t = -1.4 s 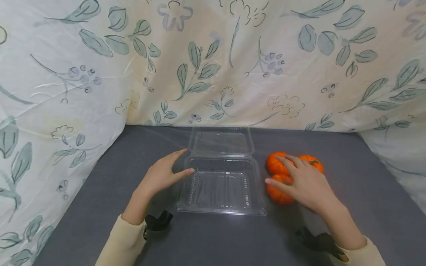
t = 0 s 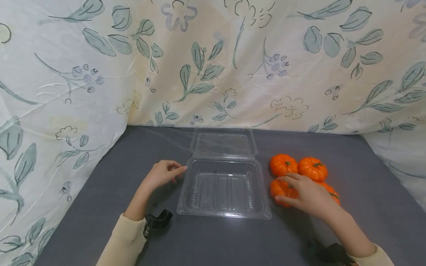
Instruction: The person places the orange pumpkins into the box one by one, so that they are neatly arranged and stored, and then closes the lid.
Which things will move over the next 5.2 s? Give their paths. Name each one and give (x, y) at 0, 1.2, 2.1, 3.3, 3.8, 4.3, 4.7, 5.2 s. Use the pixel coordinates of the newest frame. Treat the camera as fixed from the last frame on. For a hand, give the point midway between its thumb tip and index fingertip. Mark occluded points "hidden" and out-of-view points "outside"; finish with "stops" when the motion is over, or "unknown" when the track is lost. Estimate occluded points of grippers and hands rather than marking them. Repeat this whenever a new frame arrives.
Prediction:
small orange pumpkin: (284, 191) (284, 191) (289, 194) (287, 187) (265, 180) (242, 173) (226, 175) (213, 182)
left hand: (185, 170) (189, 176) stops
right hand: (279, 191) (279, 193) (283, 195) (280, 185) (259, 178) (236, 173) (221, 176) (208, 185)

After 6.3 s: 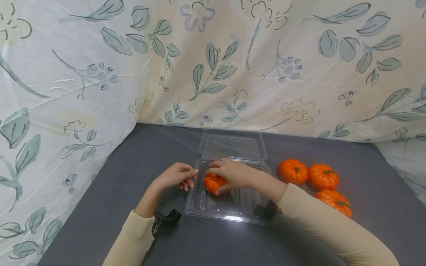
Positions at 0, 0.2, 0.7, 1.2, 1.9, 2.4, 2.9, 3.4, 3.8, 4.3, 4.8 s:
right hand: (211, 185) (212, 186) (216, 179) (234, 185) (244, 188) (260, 189) (282, 193) (306, 201) (318, 200) (322, 200) (323, 198)

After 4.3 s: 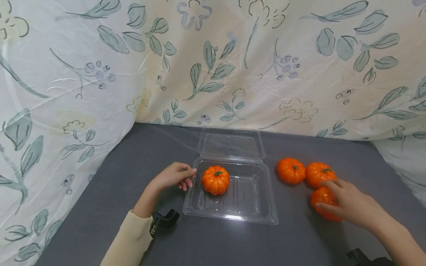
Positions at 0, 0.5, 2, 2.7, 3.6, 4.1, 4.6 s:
small orange pumpkin: (328, 204) (328, 203) (329, 203) (335, 208) (324, 201) (303, 195) (275, 184)
right hand: (320, 198) (321, 197) (322, 201) (327, 204) (315, 203) (294, 196) (268, 191)

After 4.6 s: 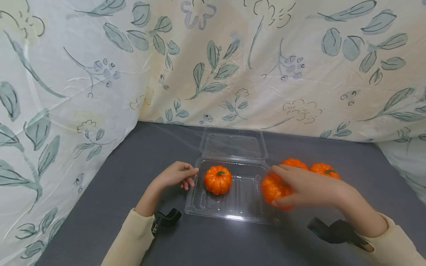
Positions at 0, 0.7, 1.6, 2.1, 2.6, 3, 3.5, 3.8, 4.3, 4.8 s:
small orange pumpkin: (279, 190) (242, 190) (227, 200) (223, 201) stops
left hand: (198, 175) (198, 175) (198, 175) (198, 176) (198, 176) (198, 186) stops
right hand: (270, 192) (235, 189) (219, 197) (220, 198) (220, 197) (223, 197) (222, 197) (221, 196) (223, 194) (243, 195)

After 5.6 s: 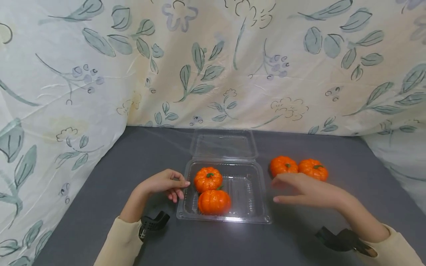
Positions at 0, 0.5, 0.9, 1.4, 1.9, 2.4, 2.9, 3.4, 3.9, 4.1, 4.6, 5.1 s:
small orange pumpkin: (284, 167) (284, 167) (284, 167) (284, 167) (283, 167) (283, 166) (283, 163) (283, 163) (283, 162) (282, 163) (286, 174) (290, 180)
right hand: (275, 195) (283, 181) (286, 171) (287, 167) (284, 170) (284, 168) (283, 163) (283, 162) (283, 162) (282, 164) (285, 173) (286, 179)

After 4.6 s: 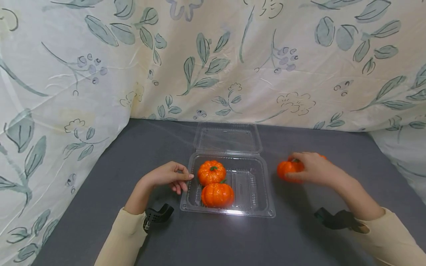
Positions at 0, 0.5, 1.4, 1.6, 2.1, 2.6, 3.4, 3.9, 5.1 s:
small orange pumpkin: (292, 171) (296, 177) (283, 174) (274, 174) (256, 174) (245, 176) (243, 178) stops
right hand: (290, 169) (291, 176) (278, 174) (270, 175) (255, 175) (244, 178) (242, 183) (243, 184) (254, 179)

